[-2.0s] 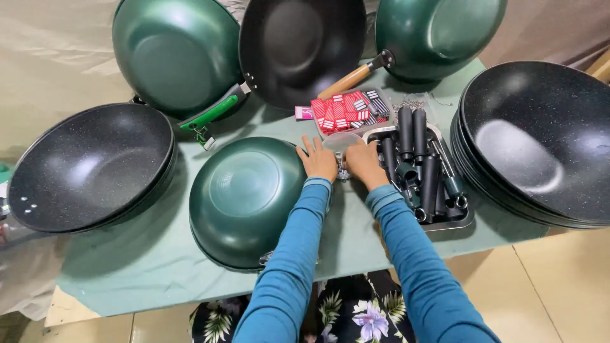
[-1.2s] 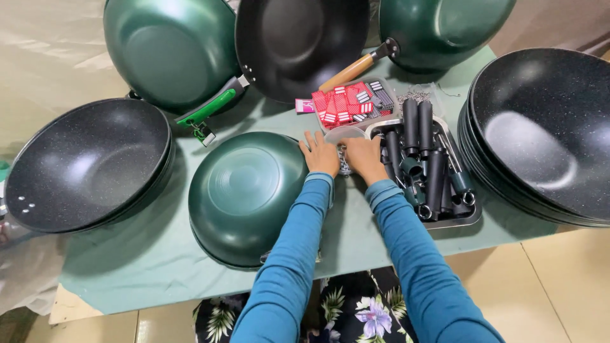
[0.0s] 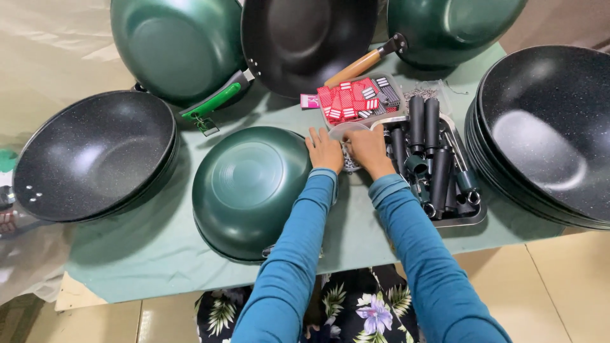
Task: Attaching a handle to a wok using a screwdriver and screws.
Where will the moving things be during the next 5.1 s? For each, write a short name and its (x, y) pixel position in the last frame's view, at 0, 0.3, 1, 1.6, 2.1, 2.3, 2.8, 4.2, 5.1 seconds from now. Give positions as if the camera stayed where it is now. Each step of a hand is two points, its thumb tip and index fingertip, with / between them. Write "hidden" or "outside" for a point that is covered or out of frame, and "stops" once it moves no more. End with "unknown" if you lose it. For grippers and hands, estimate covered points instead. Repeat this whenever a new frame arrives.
green wok with chrome handle bracket: (254, 193) (254, 193) (254, 193) (254, 193) (254, 193) (254, 193) (254, 193) (255, 194) (255, 211)
small silver screw: hidden (366, 127) (378, 151) (389, 172) (351, 195) (320, 217) (310, 238) (306, 259) hidden
left hand: (334, 150)/(332, 152) (345, 143)/(343, 141) (365, 149)/(365, 153) (363, 158)/(362, 156) (342, 212)/(337, 210) (314, 237)/(310, 237) (266, 273)/(270, 270) (263, 268)/(238, 263) (254, 287)/(246, 278)
right hand: (349, 142)/(347, 140) (366, 133)/(367, 129) (380, 157)/(380, 151) (392, 178)/(391, 172) (356, 199)/(353, 192) (323, 223)/(320, 216) (313, 243)/(310, 234) (309, 263)/(308, 255) (276, 281)/(282, 253)

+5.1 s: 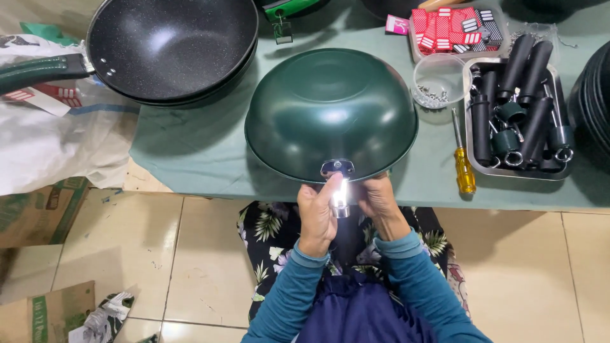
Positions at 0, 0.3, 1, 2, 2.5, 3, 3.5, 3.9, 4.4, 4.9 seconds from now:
small silver nut: hidden hidden hidden (386, 181) (356, 175) (353, 171) stops
left hand: (340, 173)/(330, 167) (342, 174)/(331, 166) (345, 174)/(336, 166) (339, 177)/(334, 170) (341, 178)/(338, 171) (342, 176)/(339, 171) (341, 176)/(340, 173) (344, 175)/(341, 171) (346, 174)/(344, 169) (340, 177)/(338, 174)
right hand: (348, 180)/(357, 156) (350, 182)/(359, 155) (354, 185)/(359, 175) (388, 184)/(389, 171) (359, 180)/(361, 169) (355, 175)/(356, 165) (350, 173)/(359, 167) (349, 174)/(357, 168) (359, 172)/(354, 169) (357, 173)/(355, 166)

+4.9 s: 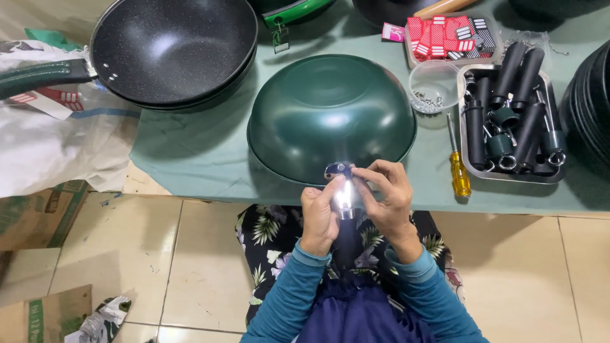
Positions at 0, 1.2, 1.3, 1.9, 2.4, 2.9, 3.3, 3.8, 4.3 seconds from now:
left hand: (339, 180)/(338, 177) (340, 178)/(338, 178) (340, 178)/(337, 175) (342, 177)/(339, 177) (344, 179)/(341, 177) (344, 176)/(337, 168) (343, 177)/(333, 171) (346, 183)/(327, 166) (375, 148)/(372, 131)
right hand: (356, 175)/(354, 169) (380, 182)/(359, 163) (377, 184)/(356, 178) (371, 180)/(359, 166) (354, 174)/(356, 173) (353, 171)/(356, 169) (351, 177)/(354, 174) (354, 172)/(356, 170) (403, 148)/(403, 146)

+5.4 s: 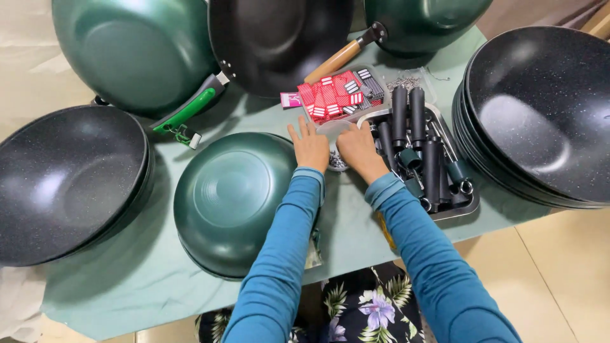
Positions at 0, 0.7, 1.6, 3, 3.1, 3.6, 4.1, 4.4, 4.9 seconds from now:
small silver screw: hidden hidden (364, 187) (328, 235) (310, 249) (284, 256) (312, 249) (313, 257) (309, 266)
small silver nut: hidden hidden hidden (311, 239) (300, 257) (278, 269) hidden hidden hidden
left hand: (318, 144)/(318, 143) (316, 145)/(314, 143) (317, 148)/(316, 144) (309, 243)/(306, 237) (298, 262)/(296, 256) (275, 281)/(273, 269) (242, 299)/(250, 284) (246, 290)/(249, 278) (257, 277)/(234, 273)
right hand: (342, 142)/(343, 143) (346, 148)/(349, 145) (366, 190)/(366, 186) (330, 238)/(330, 232) (313, 250)/(311, 245) (286, 259)/(285, 253) (314, 253)/(313, 248) (315, 260)/(314, 254) (311, 269)/(312, 263)

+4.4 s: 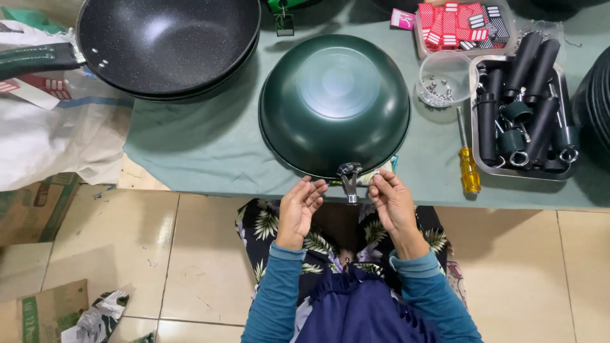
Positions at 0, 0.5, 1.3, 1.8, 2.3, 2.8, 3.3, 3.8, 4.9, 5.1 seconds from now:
small silver nut: hidden hidden hidden hidden hidden hidden hidden (409, 172) (342, 173) (340, 174)
left hand: (307, 184)/(309, 177) (325, 173)/(303, 165) (335, 175)/(304, 162) (335, 173)/(303, 158) (334, 175)/(305, 160) (335, 173)/(306, 161) (335, 175)/(310, 160) (336, 176)/(316, 159) (341, 174)/(322, 163) (340, 174)/(322, 163)
right hand: (379, 176)/(378, 171) (375, 181)/(376, 177) (330, 186)/(339, 160) (342, 176)/(343, 162) (343, 176)/(346, 162) (348, 183)/(350, 161) (356, 182)/(360, 175) (414, 179)/(415, 165) (346, 173)/(338, 160) (344, 174)/(339, 168)

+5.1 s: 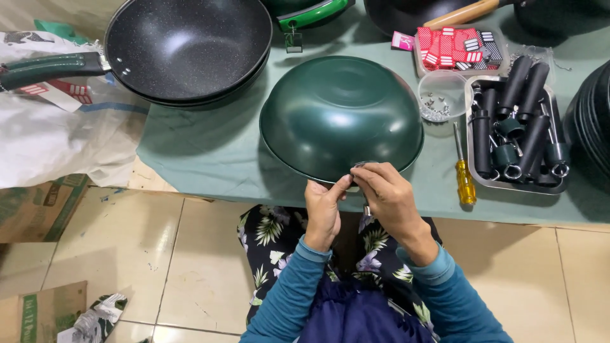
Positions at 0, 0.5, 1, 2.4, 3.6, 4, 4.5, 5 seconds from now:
right hand: (356, 174)/(351, 169) (352, 170)/(347, 171) (354, 174)/(348, 171) (360, 171)/(354, 170) (381, 174)/(356, 168) (361, 170)/(351, 173) (354, 168)/(355, 176) (353, 175)/(353, 173)

